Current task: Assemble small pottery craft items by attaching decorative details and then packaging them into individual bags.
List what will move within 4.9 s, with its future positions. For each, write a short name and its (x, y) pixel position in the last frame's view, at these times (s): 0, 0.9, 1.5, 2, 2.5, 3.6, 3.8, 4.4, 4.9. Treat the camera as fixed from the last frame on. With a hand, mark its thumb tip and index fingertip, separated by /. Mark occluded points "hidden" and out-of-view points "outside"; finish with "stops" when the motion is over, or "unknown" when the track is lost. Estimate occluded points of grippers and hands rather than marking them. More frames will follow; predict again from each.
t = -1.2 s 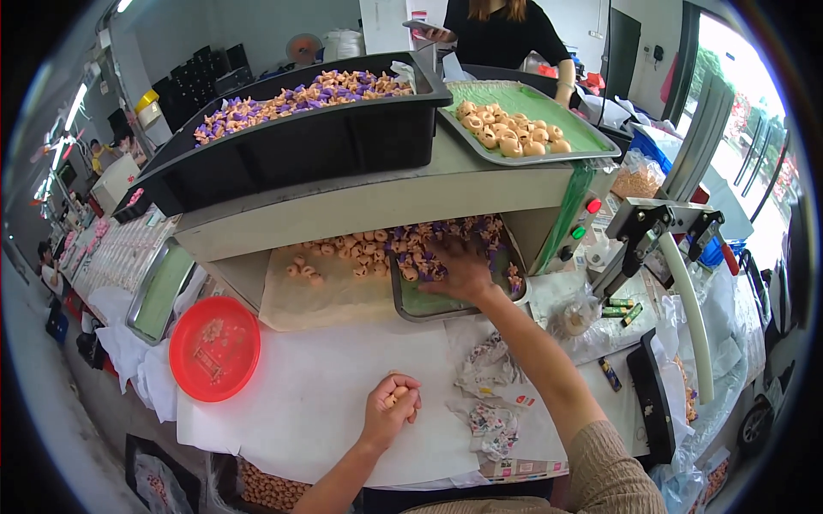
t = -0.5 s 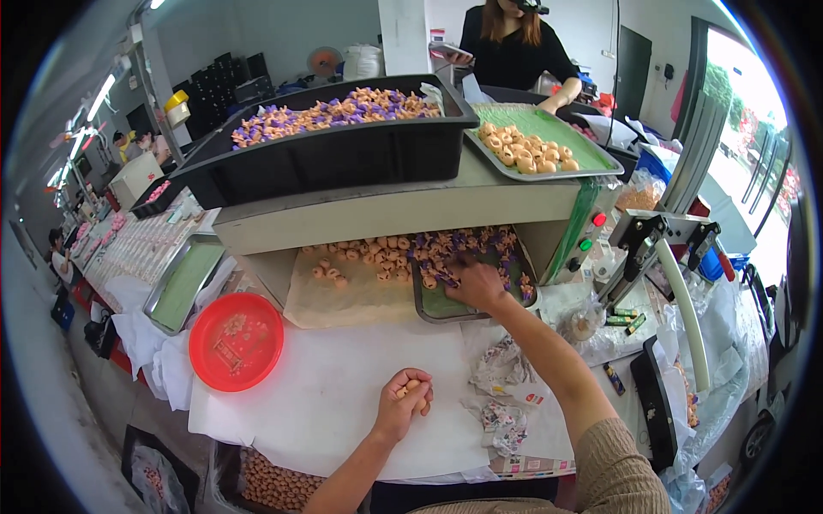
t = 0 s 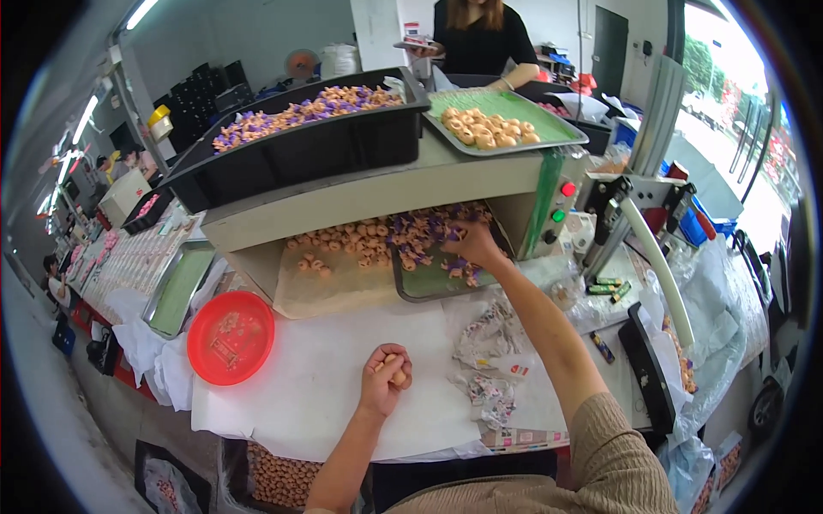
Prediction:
handful of peach doll heads: (395, 371) (447, 388) (428, 398) (449, 396) (456, 394) (459, 393) (459, 393) (461, 392) (468, 393)
handful of purple and peach doll bodies: (455, 235) (566, 362) stops
white glue bottle with yellow nozzle: (509, 368) (509, 368) (520, 360) (523, 394) (514, 398) (515, 397) (514, 398) (520, 392) (503, 368)
left hand: (401, 359)/(401, 352) (443, 372)/(452, 365) (416, 384)/(433, 379) (442, 383)/(456, 374) (446, 381)/(462, 375) (454, 385)/(463, 372) (454, 385)/(462, 372) (456, 384)/(464, 373) (456, 382)/(470, 376)
right hand: (450, 248)/(452, 228) (563, 361)/(569, 347) (509, 368)/(515, 348) (501, 396)/(517, 379) (493, 399)/(511, 382) (500, 398)/(514, 380) (499, 399)/(513, 381) (507, 394)/(521, 379) (503, 373)/(514, 359)

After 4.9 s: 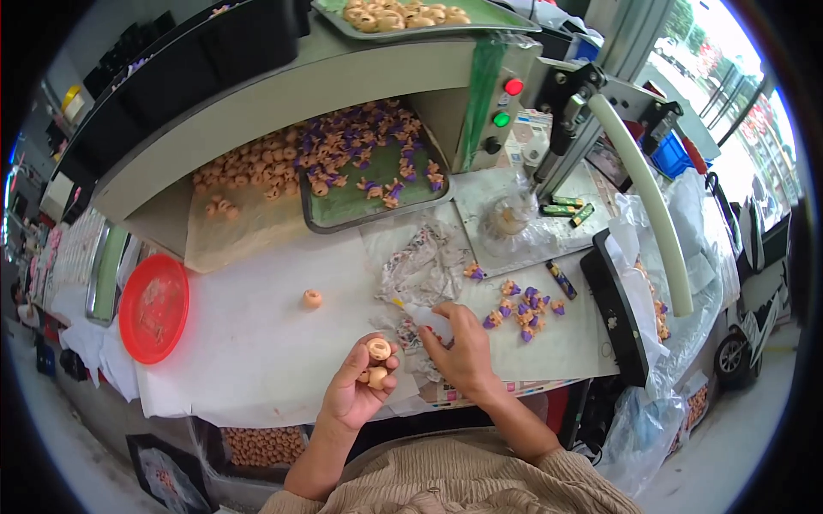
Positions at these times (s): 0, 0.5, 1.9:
handful of peach doll heads: (377, 364) (384, 371) (417, 368)
white glue bottle with yellow nozzle: (430, 321) (445, 314) (445, 314)
single purple and peach doll body: (475, 272) (471, 277) (454, 362)
left hand: (358, 349)/(380, 338) (365, 355)/(383, 343) (420, 364)/(430, 359)
right hand: (427, 331)/(441, 313) (480, 284)/(474, 275) (456, 368)/(445, 355)

